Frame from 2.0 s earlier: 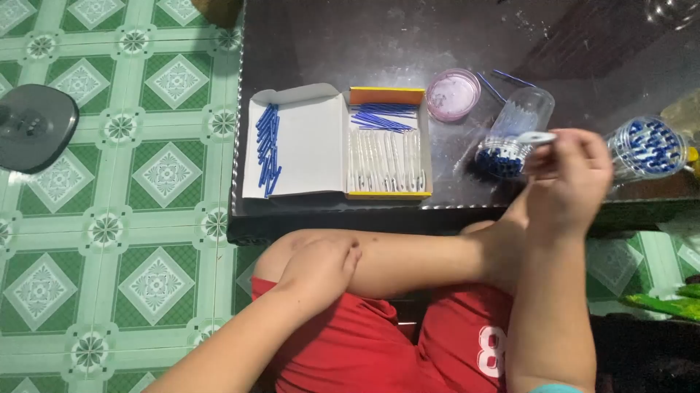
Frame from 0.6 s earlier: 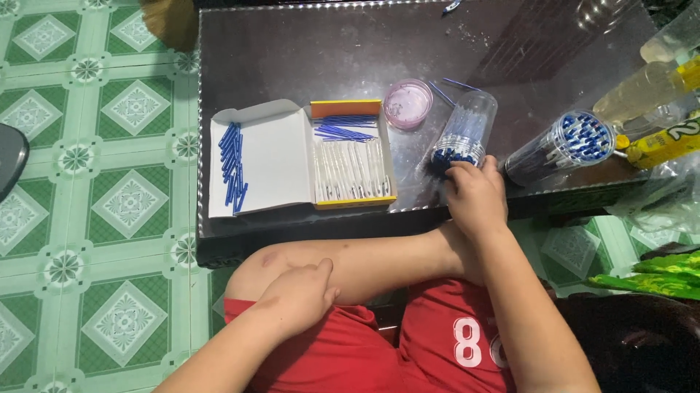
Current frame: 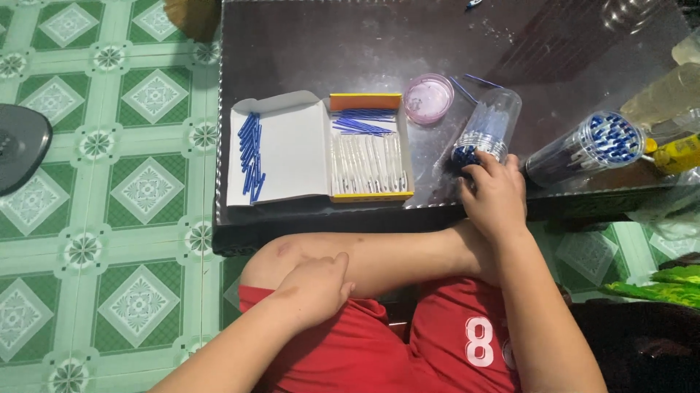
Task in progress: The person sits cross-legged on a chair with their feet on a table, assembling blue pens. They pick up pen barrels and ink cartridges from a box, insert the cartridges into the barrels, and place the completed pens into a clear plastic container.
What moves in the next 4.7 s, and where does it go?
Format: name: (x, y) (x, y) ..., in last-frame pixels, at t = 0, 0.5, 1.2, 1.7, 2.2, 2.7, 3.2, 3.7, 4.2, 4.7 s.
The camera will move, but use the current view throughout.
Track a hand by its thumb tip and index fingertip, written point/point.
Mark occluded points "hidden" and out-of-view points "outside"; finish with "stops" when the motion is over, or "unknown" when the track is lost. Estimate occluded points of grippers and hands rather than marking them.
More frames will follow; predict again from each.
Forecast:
clear pen barrel with white clip: hidden hidden hidden hidden hidden hidden (286, 219) (336, 250) (347, 244) hidden
thin blue ink cartridge: hidden hidden hidden hidden (332, 159) (330, 157) (365, 134) (399, 112) (430, 92) (314, 194)
left hand: (353, 282)/(342, 274) (355, 286)/(343, 272) (356, 284)/(343, 272) (355, 278)/(342, 271) (352, 273)/(341, 267) (347, 256)/(343, 256) (304, 210)/(322, 204) (350, 246)/(354, 251) (345, 244)/(357, 234) (325, 219)/(330, 221)
right hand: (462, 179)/(464, 171) (375, 170)/(360, 157) (365, 129)/(364, 132) (358, 146)/(346, 144) (358, 163)/(339, 164) (341, 156)/(343, 159) (315, 229)/(330, 244) (417, 136)/(415, 131) (421, 118)/(429, 118) (327, 219)/(322, 215)

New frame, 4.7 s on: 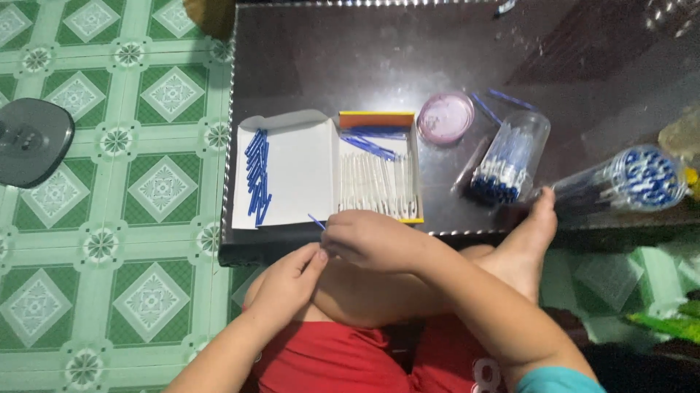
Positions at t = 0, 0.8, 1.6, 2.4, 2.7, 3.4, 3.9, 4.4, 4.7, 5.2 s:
thin blue ink cartridge: (319, 224) (320, 248) (345, 208) (316, 224) (410, 310) (373, 279) (375, 267) (351, 246) (349, 242) (350, 241)
blue plastic pen tube: hidden hidden hidden hidden hidden hidden (299, 161) (375, 211) (381, 210) (375, 210)
left hand: (329, 249)/(335, 248) (334, 265)/(340, 262) (316, 250)/(327, 253) (311, 248)/(324, 238) (388, 325)/(399, 334) (351, 289)/(371, 279) (352, 280)/(367, 280) (336, 259)/(347, 257) stops
right hand: (331, 250)/(326, 245) (341, 263)/(328, 269) (348, 203)/(337, 190) (313, 255)/(293, 253) (283, 198)/(282, 202) (264, 215)/(265, 210) (311, 168)/(303, 168) (364, 231)/(372, 192) (368, 224)/(379, 191) (364, 226)/(371, 191)

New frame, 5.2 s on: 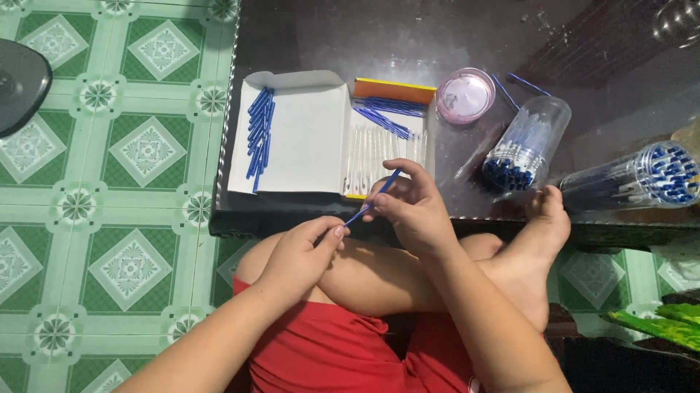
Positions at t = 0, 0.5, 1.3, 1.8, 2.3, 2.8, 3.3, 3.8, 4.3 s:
blue plastic pen tube: (387, 184) (380, 189) (359, 226) (361, 219) (367, 227) (361, 234) hidden hidden hidden
left hand: (341, 228)/(349, 227) (338, 231)/(346, 230) (335, 247)/(344, 218) (339, 235)/(352, 220) (346, 244)/(354, 225) (345, 248)/(355, 244) (337, 248)/(352, 242) (329, 250)/(342, 234) (328, 250)/(339, 234)
right hand: (374, 201)/(385, 164) (370, 203)/(377, 169) (371, 214)/(368, 205) (377, 210)/(376, 203) (380, 217)/(376, 212) (370, 227)/(364, 224) (355, 228)/(346, 218) (355, 217)/(353, 217) (353, 218)/(359, 227)

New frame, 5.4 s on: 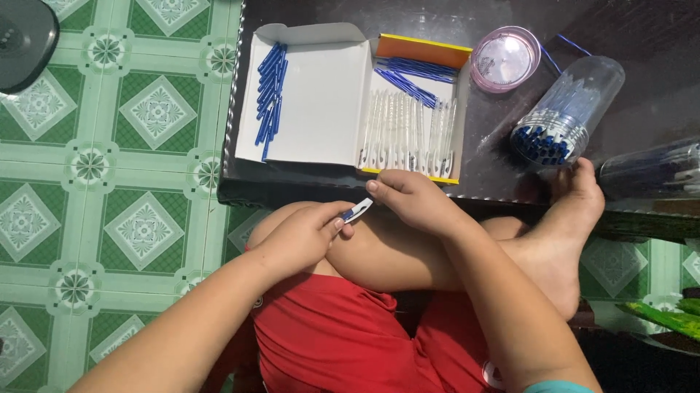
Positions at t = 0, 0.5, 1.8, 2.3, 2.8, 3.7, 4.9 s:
left hand: (347, 221)/(357, 208) (341, 220)/(351, 209) (355, 230)/(360, 220) (358, 230)/(360, 220) (353, 232)/(361, 225) (351, 227)/(360, 221) (351, 205)/(348, 205)
right hand: (372, 181)/(376, 200) (370, 188)/(372, 204) (534, 160)/(558, 159) (508, 172)/(518, 159) (426, 109)/(424, 113) (409, 83)/(413, 86) (409, 154)/(400, 152)

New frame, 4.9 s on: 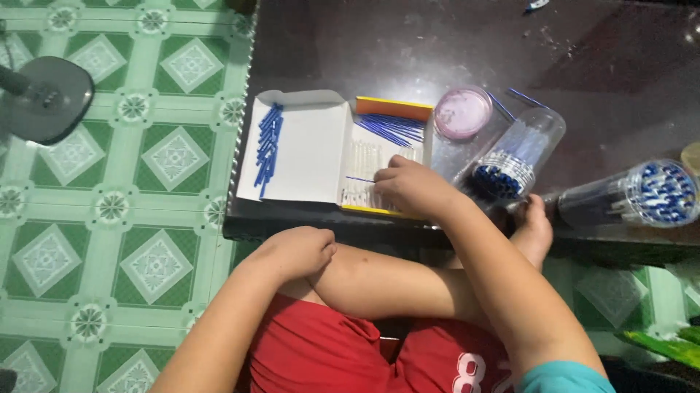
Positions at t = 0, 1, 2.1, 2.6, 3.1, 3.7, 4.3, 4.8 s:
thin blue ink cartridge: (364, 180) (463, 80) (444, 108) (451, 108) (469, 124) (429, 124) (367, 102) (366, 102)
clear pen barrel with white clip: hidden (372, 176) (384, 183) (392, 185) (394, 186) (391, 184) (370, 151) (369, 149)
left hand: (333, 246)/(332, 245) (369, 147)/(370, 127) (400, 153)/(411, 151) (409, 157)/(422, 163) (412, 163)/(425, 166) (407, 153)/(419, 146) (364, 129)/(373, 124) (361, 129)/(374, 126)
right hand: (386, 200)/(379, 198) (457, 113)/(458, 104) (418, 144)/(418, 138) (440, 146)/(424, 134) (430, 147)/(430, 136) (427, 166)/(414, 137) (284, 173)/(270, 175) (278, 178)/(265, 177)

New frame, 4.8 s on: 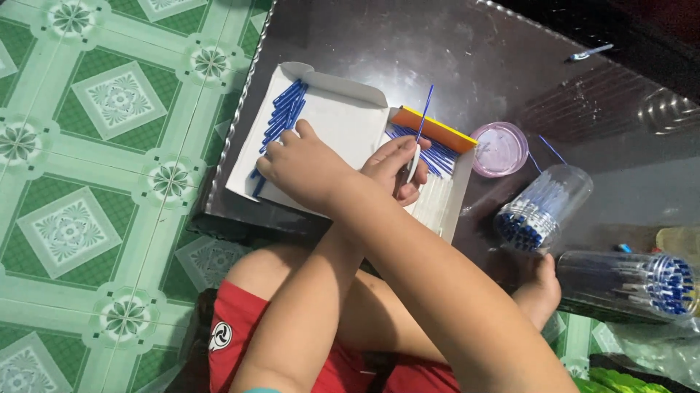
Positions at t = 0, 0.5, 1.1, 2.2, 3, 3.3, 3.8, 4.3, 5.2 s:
thin blue ink cartridge: (424, 115) (430, 120) (432, 121) (487, 183) (488, 192) (487, 190) (486, 195) hidden hidden
clear pen barrel with white clip: (412, 168) (415, 171) (417, 174) (444, 221) (445, 219) (442, 222) (448, 225) (442, 224) (463, 317)
blue plastic pen tube: hidden hidden hidden (543, 162) (552, 171) (562, 169) (557, 177) (491, 186) hidden
left hand: (412, 144)/(424, 144) (416, 148)/(430, 146) (414, 152)/(429, 148) (468, 198)/(473, 209) (463, 205)/(471, 215) (462, 203)/(470, 215) (460, 209)/(467, 218) (461, 200)/(474, 211) (453, 320)/(463, 264)
right hand: (291, 175)/(274, 170) (291, 181)/(276, 176) (277, 164)/(255, 158) (543, 165)/(555, 154) (568, 173)/(557, 146) (563, 168)/(546, 157) (556, 177)/(554, 168) (484, 190)/(499, 158) (490, 303)/(481, 301)

